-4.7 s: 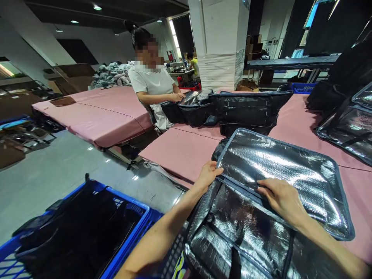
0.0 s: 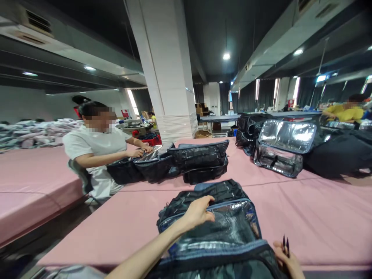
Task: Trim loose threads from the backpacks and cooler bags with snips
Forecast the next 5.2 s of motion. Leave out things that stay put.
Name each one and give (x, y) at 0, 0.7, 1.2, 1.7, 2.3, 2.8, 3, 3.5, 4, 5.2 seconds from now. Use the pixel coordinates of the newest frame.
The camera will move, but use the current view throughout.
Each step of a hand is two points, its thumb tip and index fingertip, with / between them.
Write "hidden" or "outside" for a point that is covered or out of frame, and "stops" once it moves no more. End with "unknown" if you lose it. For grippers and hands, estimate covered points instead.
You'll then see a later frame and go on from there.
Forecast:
camouflage cooler backpack: (212, 236) (224, 263) (210, 235) (201, 272) (209, 264) (209, 252) (209, 251) (210, 248) (209, 251) (207, 252)
black thread snips: (286, 248) (243, 221) (259, 251) (268, 235) (245, 203) (260, 189) (258, 189) (253, 195) (254, 197) (250, 195)
left hand: (213, 216)/(215, 203) (238, 249)/(242, 246) unknown
right hand: (270, 238)/(273, 244) (236, 232)/(233, 228) (249, 259)/(249, 248) (254, 234)/(256, 237) (244, 203)/(246, 201) (251, 187)/(253, 194) (249, 188)/(250, 194) (250, 196)/(251, 194) stops

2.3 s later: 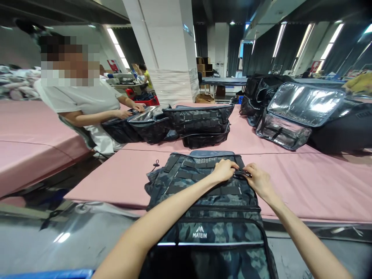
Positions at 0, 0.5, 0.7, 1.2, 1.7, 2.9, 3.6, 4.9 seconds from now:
camouflage cooler backpack: (205, 217) (205, 210) (205, 209) (206, 208) (205, 209) (204, 209) (205, 210) (206, 213)
black thread snips: (245, 174) (264, 162) (261, 162) (254, 167) (255, 169) (252, 166) (252, 166) (255, 170)
left hand: (233, 171)/(239, 170) (245, 165)/(250, 160) (246, 167)/(247, 166) (245, 163)/(243, 164) (245, 165)/(245, 165) (243, 165)/(245, 164) (245, 164)/(244, 164) (240, 175)/(238, 173)
right hand: (244, 173)/(246, 171) (254, 160)/(254, 165) (252, 160)/(251, 165) (251, 168)/(252, 165) (251, 167)/(251, 167) (251, 167)/(253, 166) (251, 168)/(251, 166) (250, 171)/(252, 167)

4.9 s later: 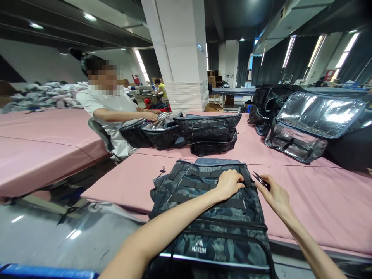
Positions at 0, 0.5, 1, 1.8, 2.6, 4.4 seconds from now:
camouflage cooler backpack: (208, 225) (215, 225) (199, 219) (185, 203) (195, 200) (192, 201)
black thread snips: (262, 181) (239, 174) (218, 168) (178, 168) (190, 155) (175, 163)
left hand: (245, 186)/(243, 183) (243, 184)/(244, 186) (171, 181)/(175, 172) (161, 179)/(166, 176) (169, 166)/(173, 157) (164, 162)/(172, 162)

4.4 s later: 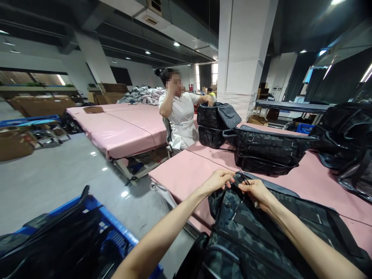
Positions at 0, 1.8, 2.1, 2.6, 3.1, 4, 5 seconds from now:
camouflage cooler backpack: (270, 244) (279, 223) (265, 225) (281, 228) (282, 228) (273, 226) (291, 238)
black thread snips: (246, 182) outside outside outside outside (349, 243) outside
left hand: (233, 177)/(237, 178) (183, 179)/(189, 171) (198, 157)/(214, 153) (316, 212)/(349, 220) (338, 234)/(337, 230) (320, 219)/(315, 221) (323, 252)/(303, 256)
right hand: (237, 185)/(244, 191) (366, 108)/(349, 116) outside outside outside outside/(362, 245) outside

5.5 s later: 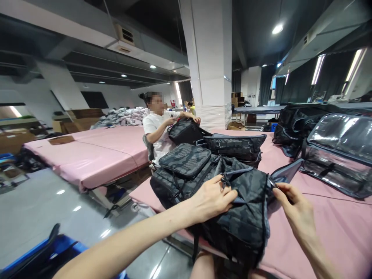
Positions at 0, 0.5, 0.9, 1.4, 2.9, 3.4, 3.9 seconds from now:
camouflage cooler backpack: (214, 201) (220, 203) (218, 203) (215, 205) (214, 210) (248, 190) (250, 182)
black thread snips: (278, 188) (267, 226) (283, 194) (256, 176) (267, 193) (256, 189) (244, 183)
left hand: (237, 203)/(230, 200) (241, 162)/(247, 163) (244, 171)/(249, 172) (245, 172)/(249, 172) (234, 215)/(242, 206) (250, 135)/(253, 136) unknown
right hand: (269, 190)/(271, 188) (254, 219)/(258, 233) (271, 197)/(275, 190) (258, 176)/(258, 176) (268, 194)/(266, 193) unknown

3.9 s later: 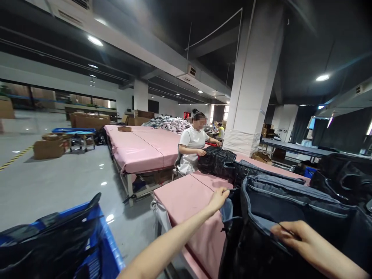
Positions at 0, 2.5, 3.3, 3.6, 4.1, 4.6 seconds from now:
camouflage cooler backpack: (296, 232) (253, 255) (247, 245) stops
black thread snips: (288, 231) (354, 246) (304, 220) (280, 205) (277, 205) (273, 204)
right hand: (273, 237)/(277, 248) (334, 245)/(348, 259) (294, 224)/(302, 231) (284, 209)/(282, 206) (292, 209)/(287, 213) (281, 203)/(280, 207)

